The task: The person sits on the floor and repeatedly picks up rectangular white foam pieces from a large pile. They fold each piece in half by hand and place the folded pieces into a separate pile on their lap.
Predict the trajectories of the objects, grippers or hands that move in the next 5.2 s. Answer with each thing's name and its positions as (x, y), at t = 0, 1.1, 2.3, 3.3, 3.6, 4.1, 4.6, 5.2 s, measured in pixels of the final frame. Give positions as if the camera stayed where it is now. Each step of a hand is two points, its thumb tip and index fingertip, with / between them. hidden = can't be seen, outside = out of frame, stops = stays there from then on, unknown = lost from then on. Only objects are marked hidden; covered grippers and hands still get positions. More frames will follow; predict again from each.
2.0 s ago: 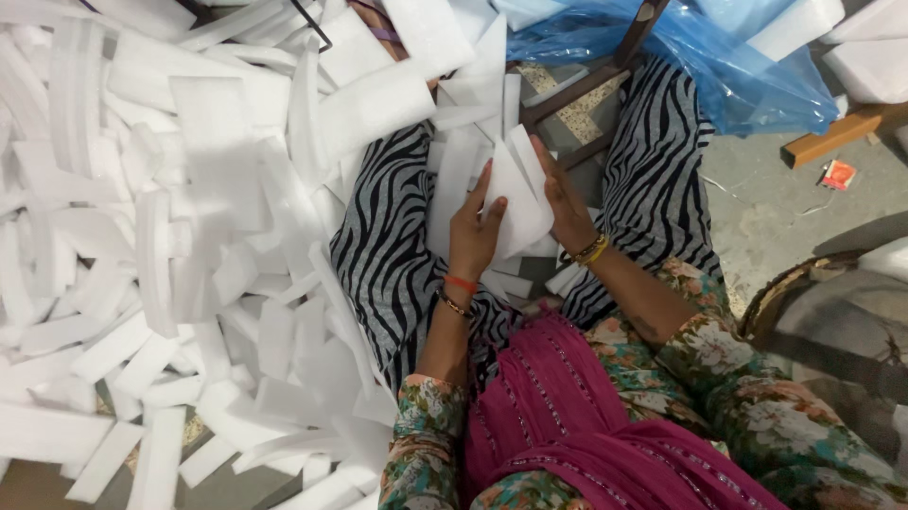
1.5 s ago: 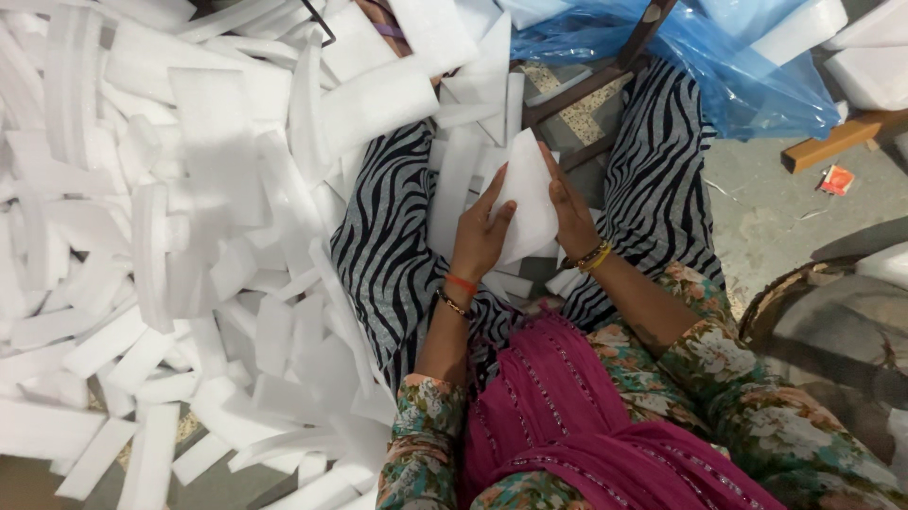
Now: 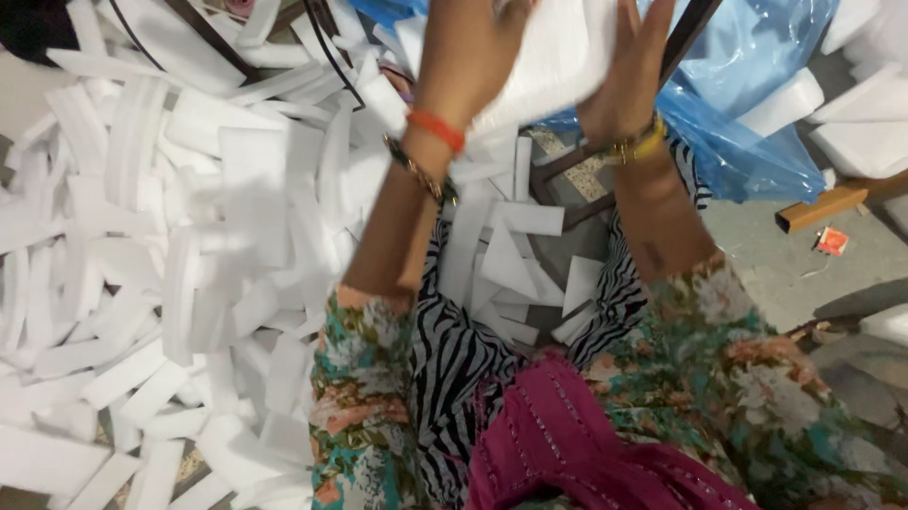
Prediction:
folded white foam corner piece: (550, 60) (509, 296) (511, 301) (531, 261) (518, 250) (539, 262) hidden hidden
left hand: outside (491, 277)/(493, 273) (516, 284)/(494, 249) (519, 288)/(516, 260) (499, 268)/(494, 250) (524, 282)/(515, 250) (464, 251)/(469, 249) (517, 281)/(484, 249)
right hand: (671, 8)/outside (513, 308)/(493, 269) (524, 271)/(520, 271) (542, 284)/(537, 236) (546, 252)/(536, 248) (553, 246)/(552, 208) (696, 160)/(694, 138) (540, 249)/(538, 219)

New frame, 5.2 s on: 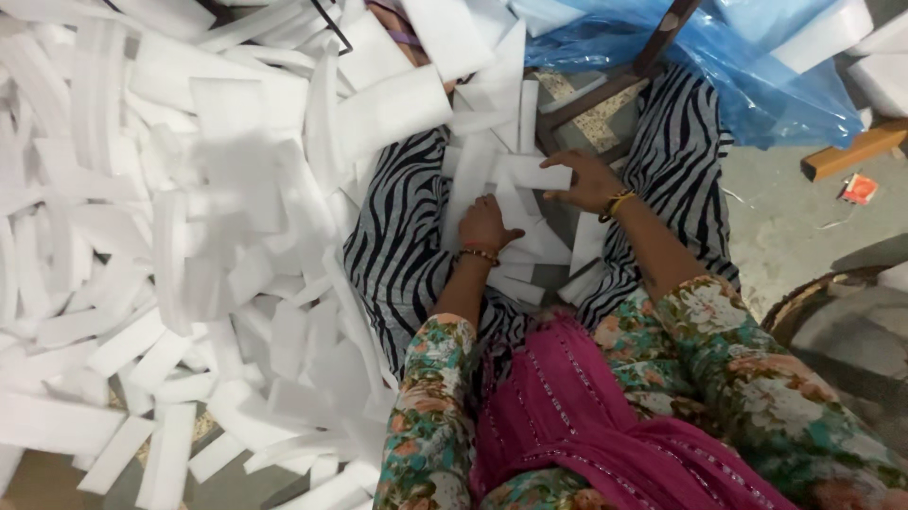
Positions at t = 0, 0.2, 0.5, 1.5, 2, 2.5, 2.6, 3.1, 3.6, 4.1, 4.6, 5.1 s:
long white foam strip: (470, 177) (470, 177) (470, 177) (481, 232) (469, 209) (467, 205) (465, 205) (466, 207) (470, 215) (465, 220) stops
white foam triangle: (514, 213) (512, 207) (463, 164) (456, 141) stops
left hand: (523, 235)/(489, 202) (521, 214)/(490, 192) (458, 164)/(455, 172) (493, 193)/(484, 170) (487, 182)/(473, 164) (488, 186)/(473, 159) (489, 186)/(471, 156) (481, 188)/(472, 159) stops
right hand: (548, 201)/(546, 168) (569, 224)/(556, 194) (576, 223)/(584, 205) (513, 214)/(518, 192) (522, 190)/(531, 166) (521, 200)/(518, 149) (520, 205)/(518, 155) stops

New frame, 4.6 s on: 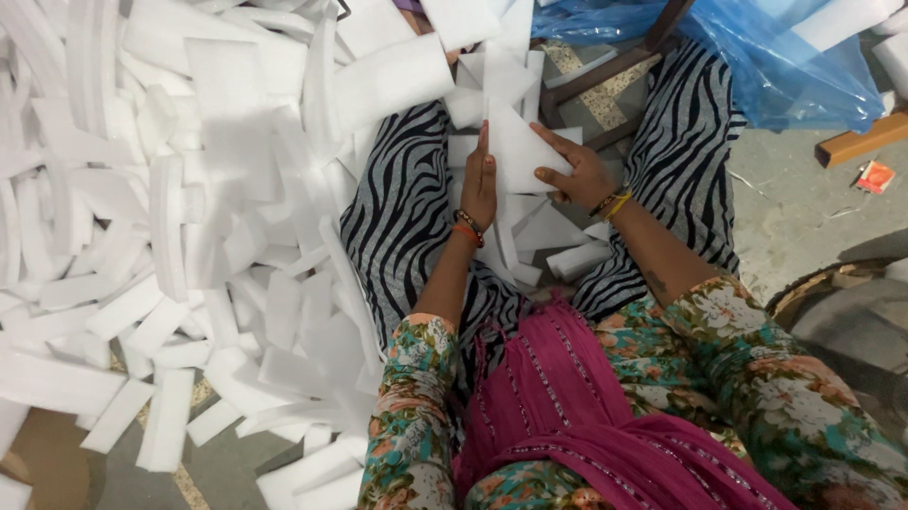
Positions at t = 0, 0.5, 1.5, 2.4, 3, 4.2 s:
long white foam strip: (497, 170) (497, 170) (495, 150) outside (571, 15) (488, 156)
white foam triangle: (526, 156) (526, 156) (530, 153) outside outside (517, 150)
left hand: (490, 156)/(485, 126) (489, 153)/(485, 124) (497, 148)/(482, 110) outside outside (452, 137)/(496, 139)
right hand: (535, 173)/(533, 126) (534, 172)/(535, 124) (532, 168)/(536, 114) outside outside (531, 216)/(507, 168)

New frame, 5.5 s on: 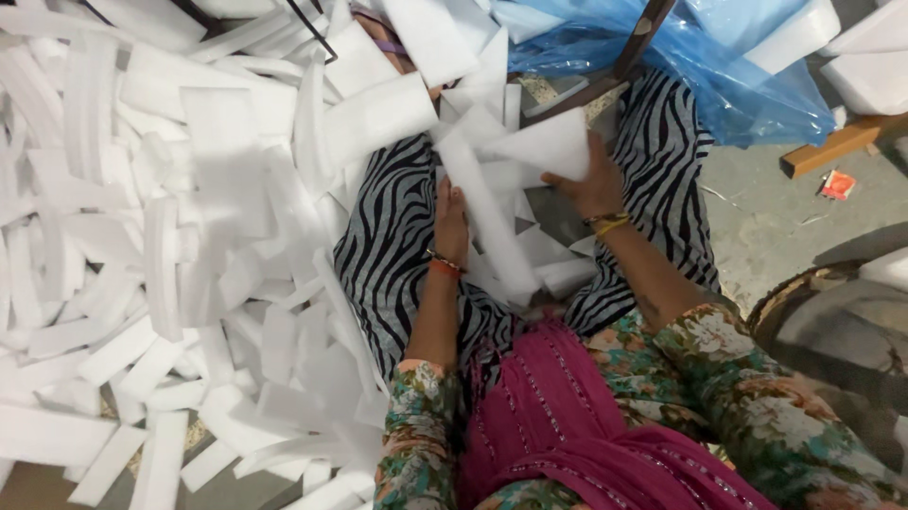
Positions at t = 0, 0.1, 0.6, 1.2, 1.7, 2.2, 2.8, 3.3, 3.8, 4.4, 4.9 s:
long white foam strip: (485, 213) (482, 213) (469, 224) (470, 225) (468, 229) (475, 234) (490, 207) (537, 46) (559, 25) (518, 171) (499, 222)
white foam triangle: hidden hidden hidden hidden hidden hidden (526, 245) (580, 98) (615, 29) (544, 207) (519, 246)
white foam triangle: (550, 144) (533, 155) (490, 203) (496, 195) (493, 203) (496, 206) (523, 174) outside outside (547, 133) (521, 196)
left hand: (457, 186)/(458, 168) (454, 188)/(443, 166) (454, 180)/(446, 164) (458, 182)/(446, 158) (447, 185)/(444, 159) (458, 193)/(444, 163) (464, 166)/(478, 121) outside unknown
right hand: (543, 174)/(580, 133) (549, 173)/(561, 131) (518, 236)/(497, 203) (509, 213)/(502, 167) (508, 222)/(497, 175) (511, 224)/(502, 180) (536, 198)/(536, 151) (615, 4)/outside outside (564, 164)/(563, 102) (525, 209)/(524, 166)

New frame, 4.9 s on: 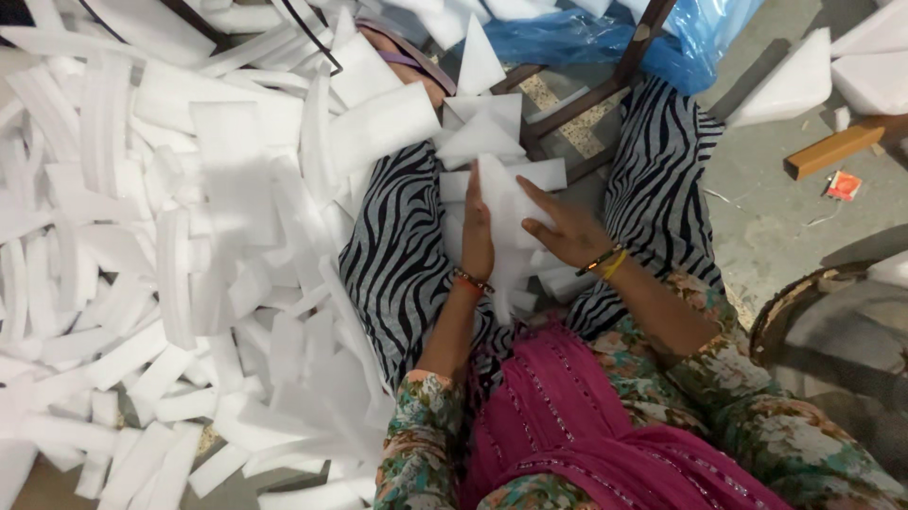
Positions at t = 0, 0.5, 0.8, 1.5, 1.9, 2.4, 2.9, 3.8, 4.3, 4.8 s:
long white foam strip: (498, 238) (562, 126) (521, 126) (484, 163) (489, 176) (544, 179) (513, 183) (538, 196) (554, 211) (563, 113)
white foam triangle: (518, 262) (524, 116) (486, 112) hidden hidden (545, 152) (506, 156) hidden hidden hidden
white foam triangle: (519, 213) (580, 155) (522, 172) (495, 181) (491, 193) (515, 198) (493, 204) (524, 209) (536, 226) (537, 132)
left hand: (489, 201)/(504, 178) (497, 200)/(484, 187) (506, 205)/(505, 198) (511, 204)/(485, 195) (492, 198)/(476, 197) (501, 206)/(478, 199) (476, 202)/(465, 189) (507, 210)/(501, 189) (521, 218)/(519, 194) (518, 127)/(515, 92)
right hand: (524, 225)/(522, 182) (580, 170)/(583, 159) (534, 198)/(530, 195) (524, 187)/(527, 172) (537, 163)/(543, 150) (548, 162)/(564, 137) (527, 198)/(526, 158) (560, 215)/(551, 180) (575, 232)/(567, 195) (588, 145)/(573, 97)

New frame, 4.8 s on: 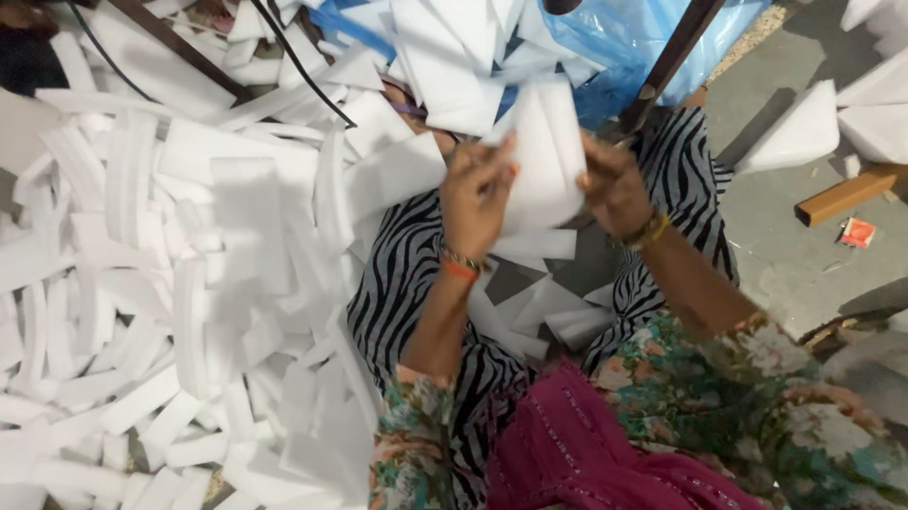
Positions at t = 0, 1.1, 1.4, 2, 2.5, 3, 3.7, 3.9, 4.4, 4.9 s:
long white foam strip: (553, 153) (537, 208) (522, 245) (531, 252) (542, 251) (548, 224) (545, 233) (545, 236) (542, 246) (541, 245)
white foam triangle: (531, 170) (542, 236) (530, 266) (537, 265) (537, 268) (535, 244) (531, 252) (532, 252) (534, 258) (534, 261)
left hand: (513, 167)/(509, 136) (524, 215)/(510, 183) (519, 246)/(508, 223) (526, 253)/(505, 225) (512, 279)/(520, 264) (537, 258)/(509, 221) (530, 269)/(508, 223) (530, 270)/(508, 225) (527, 264)/(511, 228) (522, 259)/(513, 233)
right hand: (577, 180)/(562, 139) (544, 238)/(554, 181) (534, 258)/(537, 214) (543, 256)/(543, 216) (576, 220)/(540, 230) (576, 213)/(565, 199) (567, 231)/(552, 202) (566, 232)/(548, 205) (562, 234)/(546, 208) (564, 236)/(549, 217)

